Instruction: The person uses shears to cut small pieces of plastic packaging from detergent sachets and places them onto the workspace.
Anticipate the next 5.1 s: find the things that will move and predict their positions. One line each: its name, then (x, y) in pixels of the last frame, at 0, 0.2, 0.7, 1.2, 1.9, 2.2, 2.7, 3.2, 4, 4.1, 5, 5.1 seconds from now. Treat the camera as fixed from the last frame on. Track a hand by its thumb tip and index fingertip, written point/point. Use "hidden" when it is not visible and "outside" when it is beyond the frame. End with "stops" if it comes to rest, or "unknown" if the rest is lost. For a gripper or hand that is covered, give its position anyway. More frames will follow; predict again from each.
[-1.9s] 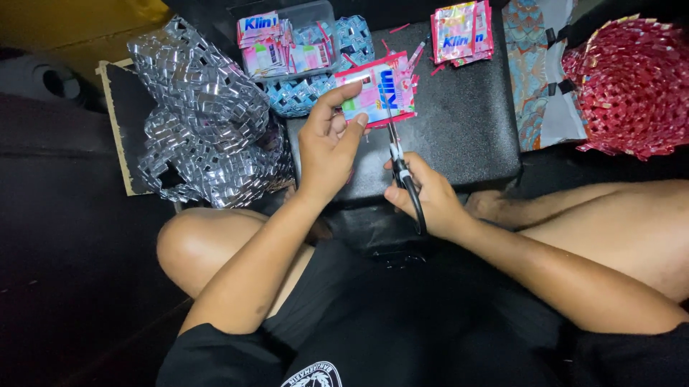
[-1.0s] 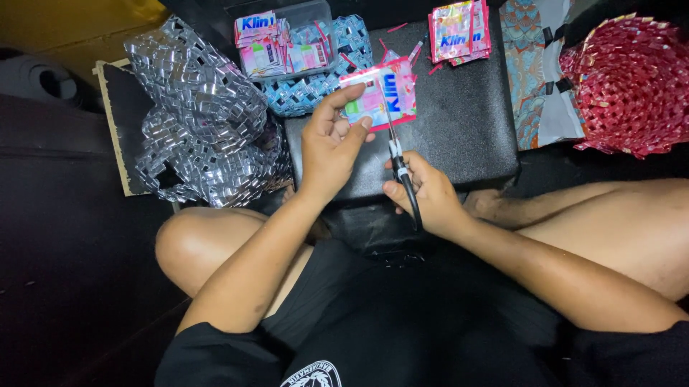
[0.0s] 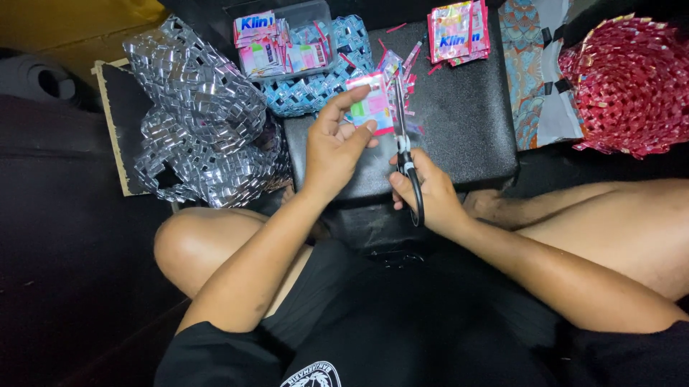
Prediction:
black-handled shears: (405, 154) (398, 163) (395, 162) (399, 162) (427, 132) (451, 109) (450, 95) (441, 91) (431, 89) (426, 90) (411, 130) (407, 150)
pink sachet piece with green patch: (370, 104) (360, 94) (369, 102) (376, 113) (374, 115) (393, 134) (395, 149) (387, 143) (394, 156) (392, 151) (349, 123) (335, 123)
left hand: (373, 125)/(364, 90) (363, 115)/(352, 78) (370, 123)/(360, 84) (381, 132)/(370, 93) (375, 125)/(349, 83) (399, 154)/(381, 113) (404, 162)/(374, 126) (398, 156)/(370, 135) (404, 174)/(395, 166) (402, 164)/(402, 157) (354, 137)/(359, 122) (335, 139)/(345, 122)
right hand: (393, 172)/(392, 164) (386, 192)/(388, 173) (383, 188)/(386, 172) (387, 179)/(388, 168) (408, 153)/(411, 144) (427, 133)/(430, 124) (411, 144)/(429, 106) (403, 138)/(421, 103) (408, 137)/(418, 104) (406, 138)/(413, 111) (393, 167)/(400, 137) (391, 183)/(395, 150)

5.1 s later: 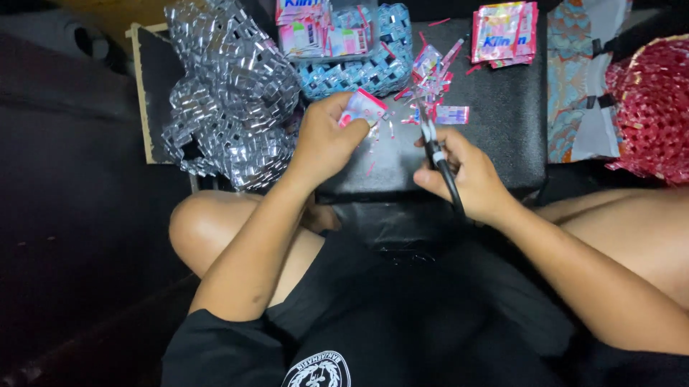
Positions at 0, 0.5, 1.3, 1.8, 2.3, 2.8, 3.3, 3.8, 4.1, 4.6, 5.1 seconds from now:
black-handled shears: (433, 145) (409, 167) (407, 166) (407, 167) (406, 166) (406, 166) (405, 168) (405, 168) (416, 160) (405, 168) (405, 168)
pink sachet piece with green patch: (364, 110) (363, 118) (368, 121) stops
left hand: (362, 126)/(375, 110) (353, 130)/(368, 121) (357, 133)/(373, 127) (358, 135)/(374, 130) (357, 136)/(373, 134) (357, 136)/(373, 132) (358, 137)/(374, 133) stops
right hand: (413, 177)/(420, 144) (404, 197)/(404, 179) (404, 194)/(402, 180) (404, 196)/(402, 182) (404, 197)/(403, 184) (403, 197)/(401, 184) (402, 199)/(400, 185) (400, 200)/(402, 188) (404, 189)/(406, 170) (399, 196)/(401, 180) (398, 197)/(400, 185)

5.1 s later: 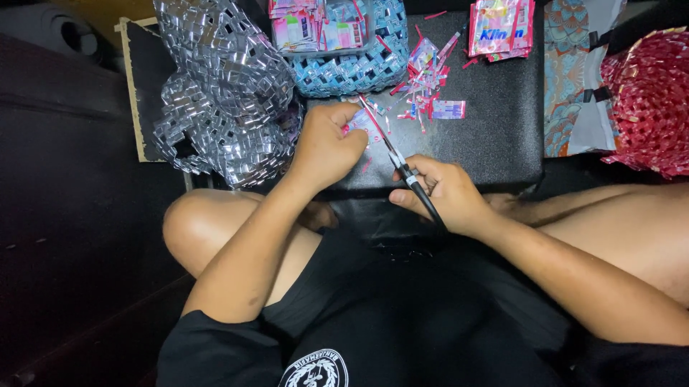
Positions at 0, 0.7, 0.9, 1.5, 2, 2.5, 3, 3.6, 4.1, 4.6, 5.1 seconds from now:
black-handled shears: (402, 166) (403, 166) (401, 166) (402, 166) (411, 158) (454, 121) (448, 121) (461, 103) (445, 123) (470, 101) (471, 113)
pink sachet piece with green patch: (364, 123) (365, 125) (365, 124) (366, 125) (368, 125) (387, 145) (410, 168) (394, 133) (398, 150) (406, 156) (409, 115)
left hand: (355, 136)/(371, 134) (356, 136)/(372, 134) (356, 138)/(372, 137) (358, 138)/(373, 134) (358, 137)/(375, 133) (372, 153)/(392, 145) (403, 193)/(404, 177) (403, 144)/(403, 130) (409, 157)/(407, 157) (406, 176)/(407, 168) (409, 140)/(420, 137)
right hand: (395, 195)/(397, 182) (395, 194)/(397, 179) (394, 194)/(396, 180) (394, 193)/(395, 179) (399, 187)/(400, 168) (415, 162)/(432, 123) (431, 155)/(442, 112) (433, 141)/(441, 114) (415, 150)/(438, 111) (435, 141)/(454, 102) (419, 143)/(455, 108)

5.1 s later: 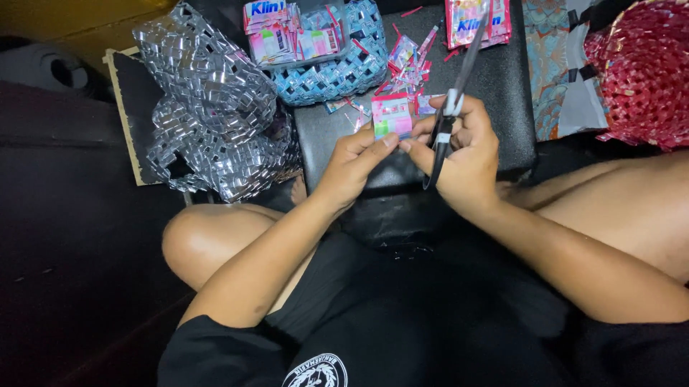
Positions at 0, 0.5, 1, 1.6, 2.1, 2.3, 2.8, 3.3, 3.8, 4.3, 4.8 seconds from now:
black-handled shears: (451, 109) (452, 112) (429, 138) (396, 172) (392, 169) (391, 169) (391, 169) (391, 171) (420, 134) (441, 122) (424, 127)
pink sachet piece with green patch: (392, 116) (396, 125) (361, 124) (349, 133) (353, 131) (353, 131) (352, 132) (352, 132) (356, 140) (381, 164) (390, 163)
left hand: (395, 141)/(405, 137) (401, 146)/(416, 150) (368, 127)/(372, 136) (355, 145)/(343, 157) (358, 144)/(348, 156) (359, 144)/(347, 156) (358, 144)/(346, 155) (356, 144)/(344, 157) (362, 148)/(349, 162) (385, 172)/(377, 172) (395, 177)/(393, 173)
right hand: (404, 143)/(435, 105) (410, 143)/(434, 108) (399, 166)/(415, 129) (388, 207)/(388, 180) (385, 204)/(385, 180) (385, 204)/(385, 180) (385, 203)/(385, 182) (384, 203)/(385, 182) (404, 174)/(405, 147) (405, 165)/(419, 123) (415, 165)/(416, 129)

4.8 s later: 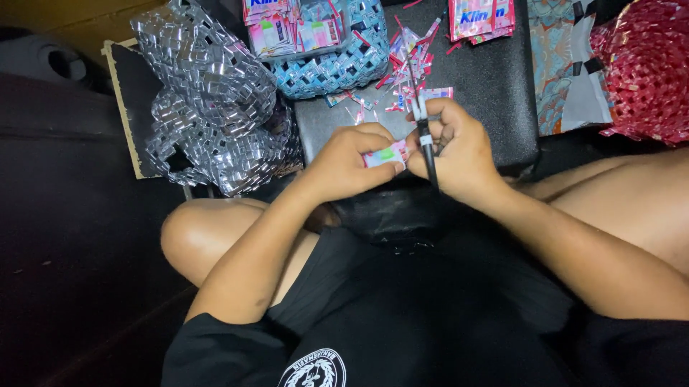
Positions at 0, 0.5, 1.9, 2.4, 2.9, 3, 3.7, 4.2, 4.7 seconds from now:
black-handled shears: (421, 118) (465, 87) (396, 150) (396, 150) (403, 138) (406, 134) (412, 138) (449, 90) (432, 88)
pink sachet piece with green patch: (386, 156) (402, 125) (358, 99) (358, 100) (353, 90) (335, 70) (286, 41) hidden hidden
left hand: (392, 170)/(389, 166) (399, 146)/(387, 106) (351, 108)/(336, 72) (353, 109)/(336, 73) (353, 96)/(341, 75) (321, 77)/(317, 69) (304, 53)/(289, 42) (343, 47)/(332, 32) (317, 74)/(306, 56)
right hand: (412, 157)/(413, 121) (431, 130)/(445, 93) (386, 181)/(388, 165) (385, 179)/(388, 165) (389, 161)/(394, 155) (393, 163)/(399, 154) (397, 168)/(405, 152) (461, 103)/(461, 78) (452, 101)/(451, 89)

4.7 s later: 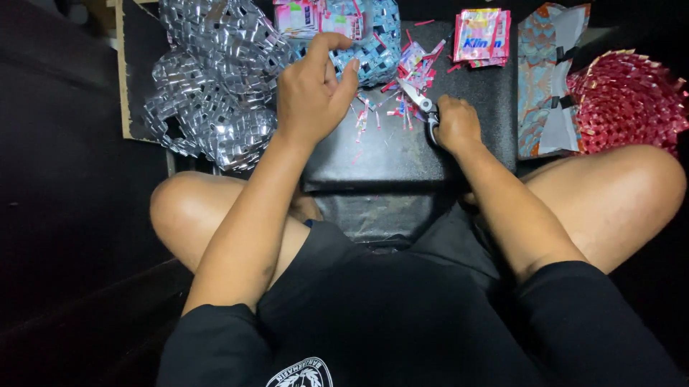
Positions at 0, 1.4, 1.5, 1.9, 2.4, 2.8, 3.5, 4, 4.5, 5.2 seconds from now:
black-handled shears: (426, 106) (458, 86) (461, 88) (471, 80) (472, 86) (471, 89) (462, 94) (493, 87) (462, 103) (436, 114)
pink sachet piece with Klin logo: hidden (423, 112) (424, 114) (408, 124) (425, 122) (421, 121) (428, 132) (419, 100) (428, 126) (392, 100)
left hand: (350, 64)/(345, 45) (414, 107)/(418, 105) (416, 117)/(426, 102) (415, 122)/(400, 123) (427, 131)/(408, 94) (411, 122)/(407, 105) (417, 131)/(414, 113) (403, 115)/(404, 83) (435, 154)/(438, 126) (402, 103)/(401, 96)
right hand: (442, 121)/(443, 110) (430, 126)/(440, 102) (433, 121)/(444, 97) (431, 116)/(443, 99) (446, 109)/(458, 91) (440, 114)/(458, 95) (430, 117)/(452, 93) (443, 119)/(464, 104) (429, 135)/(448, 115) (406, 144)/(421, 127)

